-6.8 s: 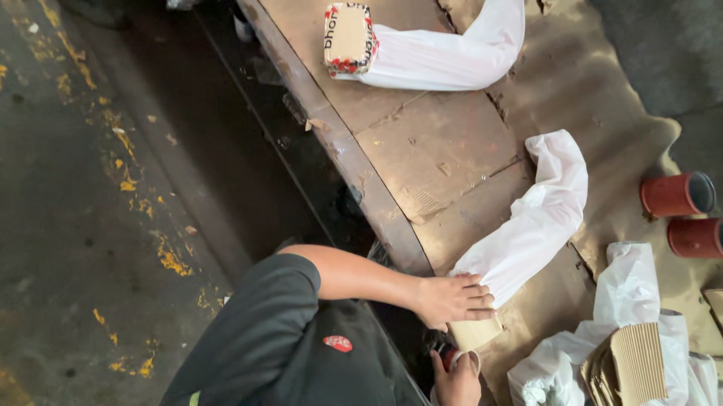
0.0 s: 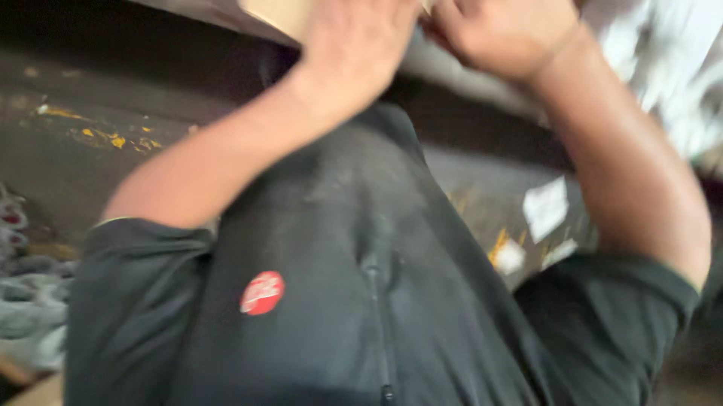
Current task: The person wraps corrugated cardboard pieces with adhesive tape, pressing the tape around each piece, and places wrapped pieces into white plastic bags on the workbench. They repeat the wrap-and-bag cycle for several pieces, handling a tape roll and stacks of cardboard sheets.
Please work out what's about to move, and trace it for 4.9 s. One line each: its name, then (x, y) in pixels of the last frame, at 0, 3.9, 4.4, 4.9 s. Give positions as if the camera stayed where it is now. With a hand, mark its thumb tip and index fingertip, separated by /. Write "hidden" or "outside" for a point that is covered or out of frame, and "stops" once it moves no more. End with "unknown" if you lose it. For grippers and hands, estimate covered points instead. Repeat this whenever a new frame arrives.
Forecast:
red and black printed tape roll: hidden (291, 123) (283, 137) (285, 95)
curved pipe in white plastic bag: hidden (220, 68) (179, 65) (111, 61)
folded cardboard end cap: (278, 16) (125, 142) (119, 155) (112, 168)
left hand: (389, 26)/(396, 1) (224, 149)/(226, 136) unknown
right hand: (452, 24)/(483, 18) (294, 134)/(305, 134) (293, 141)/(306, 138) (243, 202)/(257, 155)

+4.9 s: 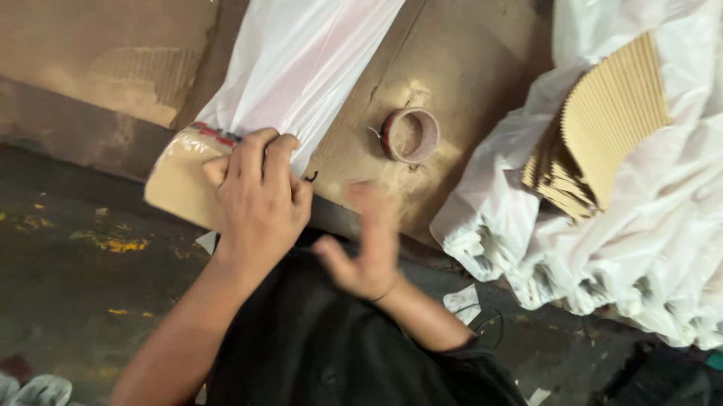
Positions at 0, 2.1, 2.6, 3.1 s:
red and black printed tape roll: (409, 135) (409, 135) (362, 111) (268, 58)
curved pipe in white plastic bag: (303, 62) outside hidden hidden
folded cardboard end cap: (186, 183) outside hidden hidden
corrugated cardboard sheet: (613, 113) hidden (551, 350) (419, 290)
pipe in white plastic bag: (497, 192) (497, 192) (497, 192) (455, 192)
left hand: (289, 173)/(292, 145) (187, 152)/(208, 124) (333, 138)/(355, 99) (377, 162)/(370, 88)

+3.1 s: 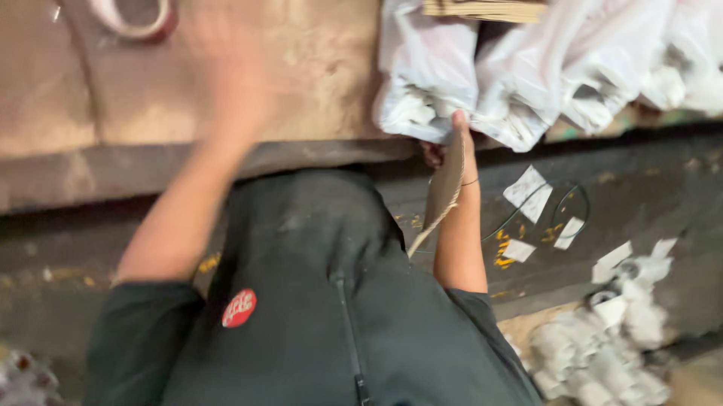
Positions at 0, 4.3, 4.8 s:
corrugated cardboard sheet: (444, 189) (277, 163) (287, 154)
left hand: (305, 69)/outside (229, 141)/(225, 138) unknown
right hand: (458, 114)/(433, 124) (315, 157)/(366, 127) unknown

